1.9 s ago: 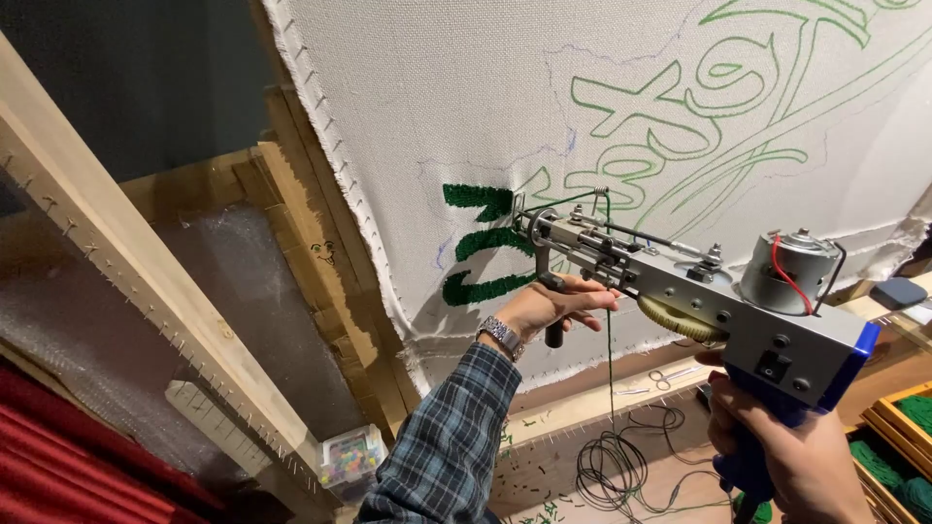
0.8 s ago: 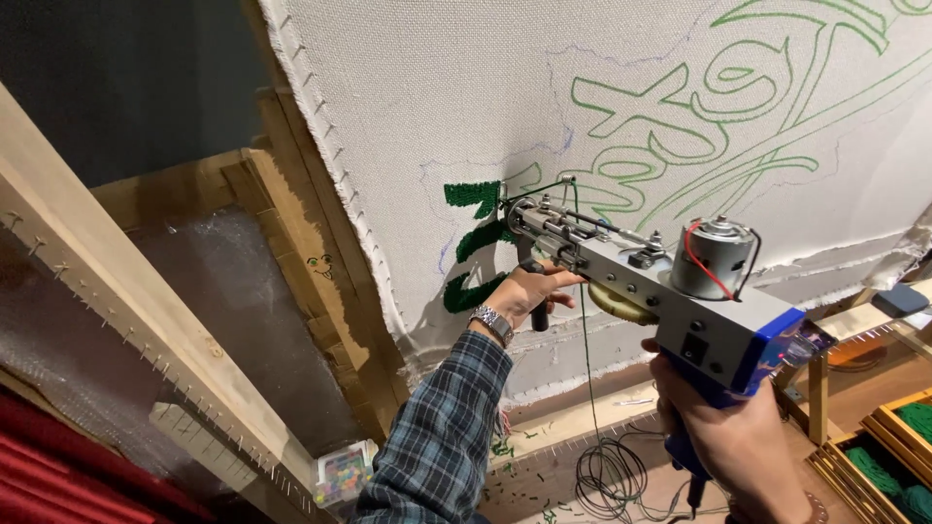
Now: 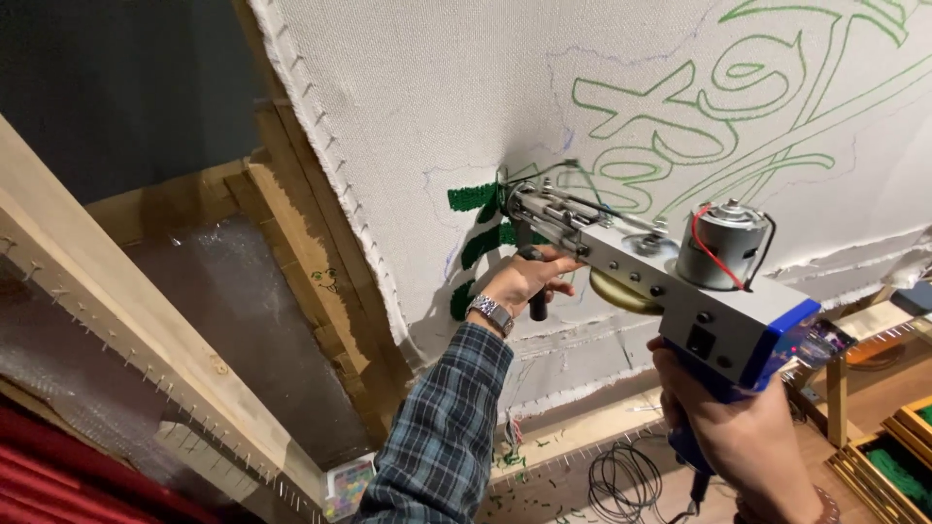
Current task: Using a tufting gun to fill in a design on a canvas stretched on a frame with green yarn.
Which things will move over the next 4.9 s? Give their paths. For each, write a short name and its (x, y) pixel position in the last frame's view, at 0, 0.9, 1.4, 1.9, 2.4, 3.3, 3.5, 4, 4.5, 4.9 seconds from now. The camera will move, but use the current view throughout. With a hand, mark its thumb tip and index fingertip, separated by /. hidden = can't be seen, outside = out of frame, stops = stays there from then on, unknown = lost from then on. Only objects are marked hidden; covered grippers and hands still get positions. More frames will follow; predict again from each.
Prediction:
silver and blue tufting gun: (663, 284) (802, 339) (782, 355) (745, 331) (662, 301) (672, 283) (679, 287) (682, 283) (777, 323) (830, 353)
left hand: (578, 260)/(578, 264) (654, 316)/(661, 312) (655, 336)/(655, 334) (636, 319)/(636, 316) (587, 281)/(589, 287) (585, 260)/(592, 262) (595, 265)/(598, 271) (591, 269)/(556, 245) (640, 301)/(643, 306) (668, 317)/(672, 318)
right hand: (659, 361)/(653, 357) (808, 436)/(777, 399) (790, 448)/(760, 411) (763, 426)/(741, 400) (669, 386)/(657, 376) (670, 367)/(664, 354) (683, 372)/(666, 355) (685, 366)/(670, 354) (783, 416)/(752, 385) (830, 445)/(791, 405)

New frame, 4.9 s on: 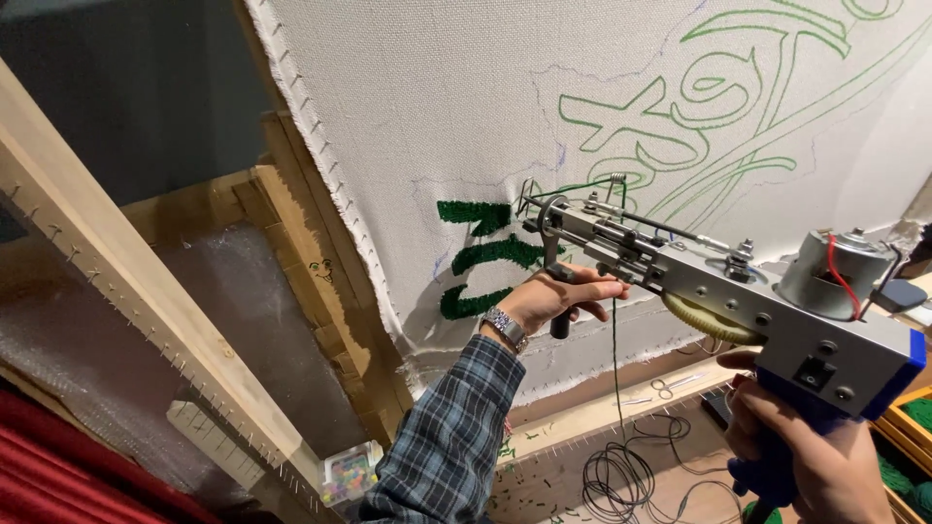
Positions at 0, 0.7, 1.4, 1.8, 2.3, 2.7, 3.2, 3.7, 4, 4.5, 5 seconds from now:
silver and blue tufting gun: (746, 311) (716, 317) (740, 345) (733, 354) (732, 356) (727, 353) (723, 352) (726, 354) (726, 355) (719, 345) (720, 345)
left hand: (618, 289)/(624, 292) (605, 305)/(603, 302) (493, 219)/(496, 219) (505, 233)/(495, 224) (506, 235)/(495, 231) (491, 231)/(493, 230) (504, 239)/(494, 230) (501, 248)/(498, 249) (539, 303)/(543, 310) (610, 322)/(611, 319) (607, 332)/(604, 334)
right hand: (742, 386)/(717, 358) (722, 396)/(704, 375) (748, 429)/(738, 408) (737, 430)/(727, 408) (736, 434)/(721, 409) (733, 437)/(727, 413) (728, 434)/(723, 407) (730, 430)/(724, 403) (730, 428)/(717, 406) (723, 428)/(706, 400) (732, 432)/(715, 412)

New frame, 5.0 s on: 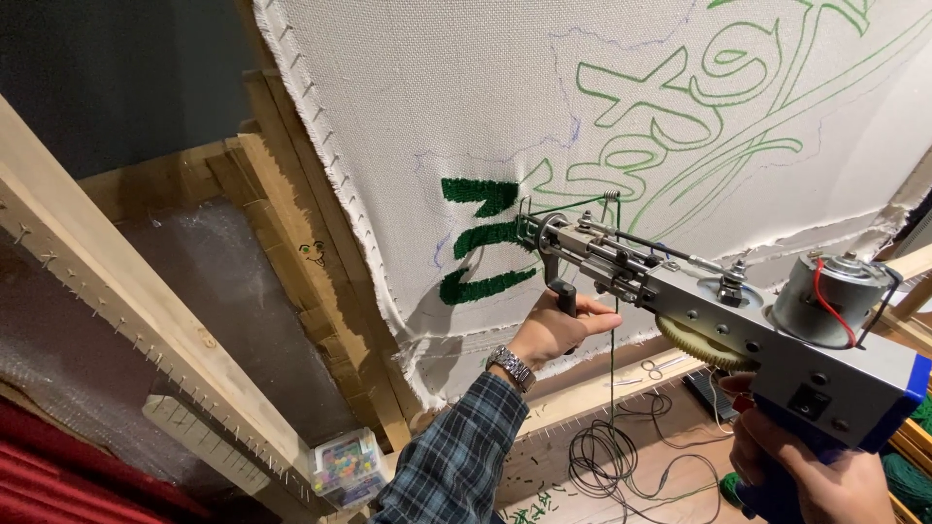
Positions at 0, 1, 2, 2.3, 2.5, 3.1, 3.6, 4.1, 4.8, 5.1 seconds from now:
silver and blue tufting gun: (740, 332) (716, 312) (653, 268) (641, 270) (636, 268) (659, 266) (742, 309) (747, 316) (711, 302) (677, 280)
left hand: (620, 318)/(615, 320) (611, 303)/(604, 295) (581, 258)/(575, 261) (575, 260)/(566, 261) (571, 257)/(565, 258) (587, 259)/(576, 260) (628, 285)/(631, 293) (632, 298)/(636, 296) (613, 292)/(616, 289) (599, 270)/(602, 277)
right hand: (752, 422)/(732, 400) (724, 395)/(704, 369) (660, 355)/(658, 327) (639, 338)/(637, 335) (634, 335)/(632, 334) (656, 340)/(650, 315) (748, 384)/(731, 359) (755, 399)/(733, 369) (719, 381)/(704, 356) (684, 369)/(683, 359)

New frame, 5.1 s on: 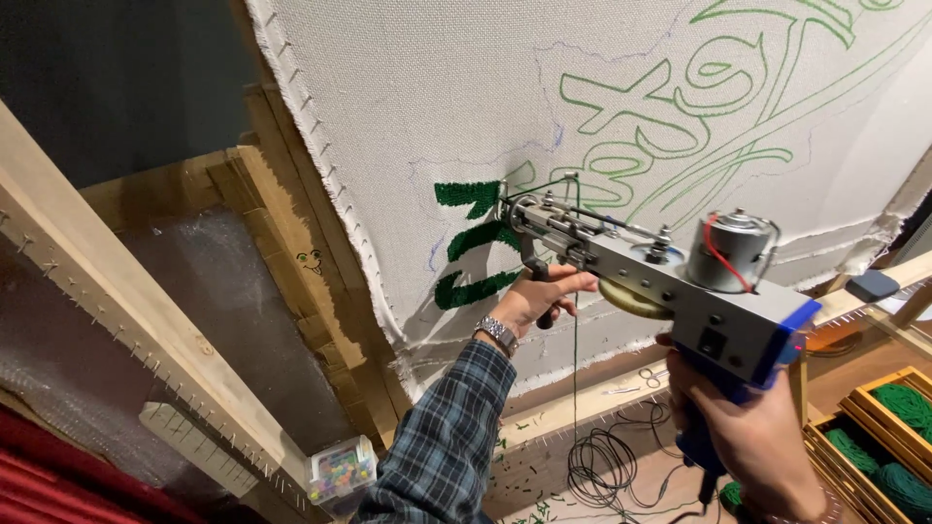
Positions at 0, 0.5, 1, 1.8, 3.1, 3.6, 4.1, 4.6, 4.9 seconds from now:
silver and blue tufting gun: (667, 287) (617, 269) (622, 261) (719, 287) (700, 297) (635, 278) (624, 273) (634, 264) (679, 285)
left hand: (592, 277)/(596, 283) (562, 260)/(555, 265) (563, 247)/(559, 251) (608, 277)/(618, 282) (607, 298)/(610, 297) (574, 269)/(563, 275) (563, 262)/(556, 270) (565, 250)/(565, 253) (592, 266)/(557, 273)
right hand: (673, 373)/(673, 363) (620, 338)/(628, 365) (622, 328)/(617, 325) (724, 370)/(702, 340) (710, 375)/(694, 356) (645, 351)/(636, 340) (628, 342)/(637, 364) (633, 336)/(624, 329) (683, 361)/(668, 339)

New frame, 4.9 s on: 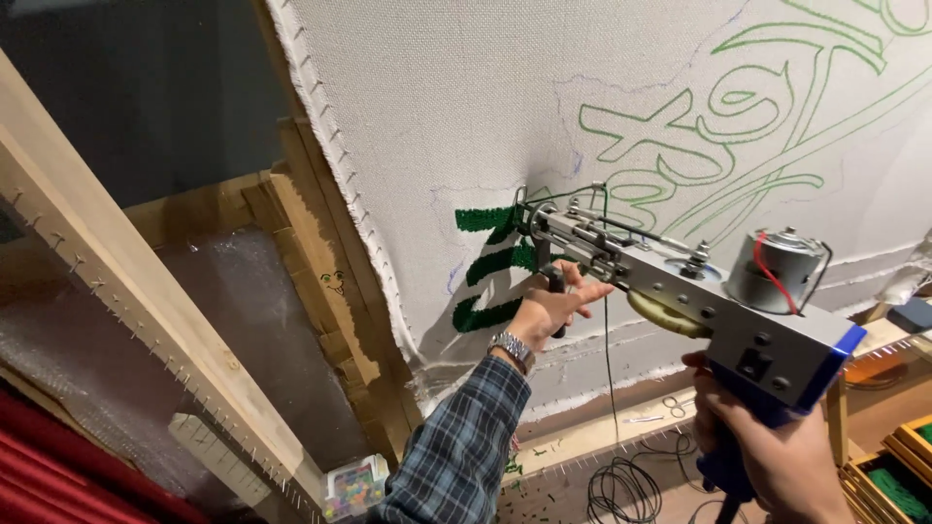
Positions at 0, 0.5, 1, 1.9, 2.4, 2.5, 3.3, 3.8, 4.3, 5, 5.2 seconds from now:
silver and blue tufting gun: (699, 306) (775, 334) (799, 347) (758, 340) (733, 327) (723, 322) (646, 296) (654, 287) (686, 293) (803, 340) (777, 343)
left hand: (610, 285)/(575, 291) (646, 314)/(626, 311) (658, 332)/(654, 337) (643, 336)/(640, 349) (630, 327)/(627, 334) (624, 321)/(624, 328) (583, 282)/(578, 279) (586, 269)/(584, 273) (607, 282)/(598, 287) (665, 323)/(624, 337) (656, 324)/(659, 321)
right hand: (702, 383)/(687, 360) (775, 417)/(745, 390) (797, 431)/(765, 402) (766, 429)/(737, 404) (737, 407)/(713, 389) (727, 405)/(708, 384) (649, 369)/(644, 366) (650, 358)/(646, 352) (691, 390)/(683, 358) (803, 431)/(776, 397) (788, 443)/(764, 409)

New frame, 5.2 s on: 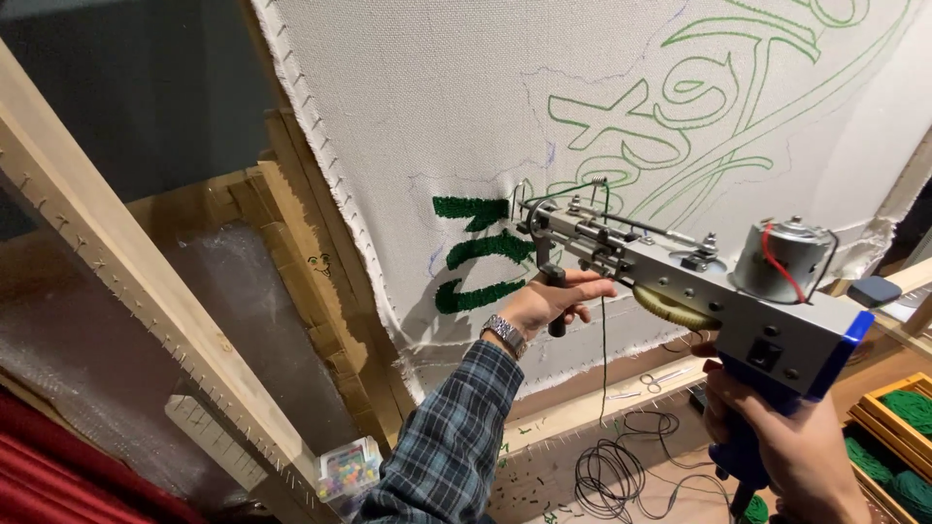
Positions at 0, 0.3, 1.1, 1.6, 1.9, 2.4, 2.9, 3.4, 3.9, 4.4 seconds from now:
silver and blue tufting gun: (708, 295) (690, 304) (647, 278) (603, 269) (603, 261) (615, 257) (680, 273) (717, 290) (688, 302) (677, 294)
left hand: (610, 288)/(616, 288) (606, 299)/(609, 299) (581, 278)/(585, 282) (552, 262)/(548, 257) (552, 250)/(549, 257) (549, 243)/(549, 241) (575, 271)/(591, 275) (603, 284)/(615, 278) (593, 299)/(607, 295) (585, 295)/(597, 291)
right hand: (711, 373)/(695, 350) (697, 375)/(684, 357) (651, 351)/(644, 332) (603, 324)/(601, 329) (604, 317)/(601, 318) (607, 315)/(603, 312) (683, 340)/(661, 320) (719, 364)/(699, 337) (697, 375)/(682, 353) (682, 366)/(669, 349)

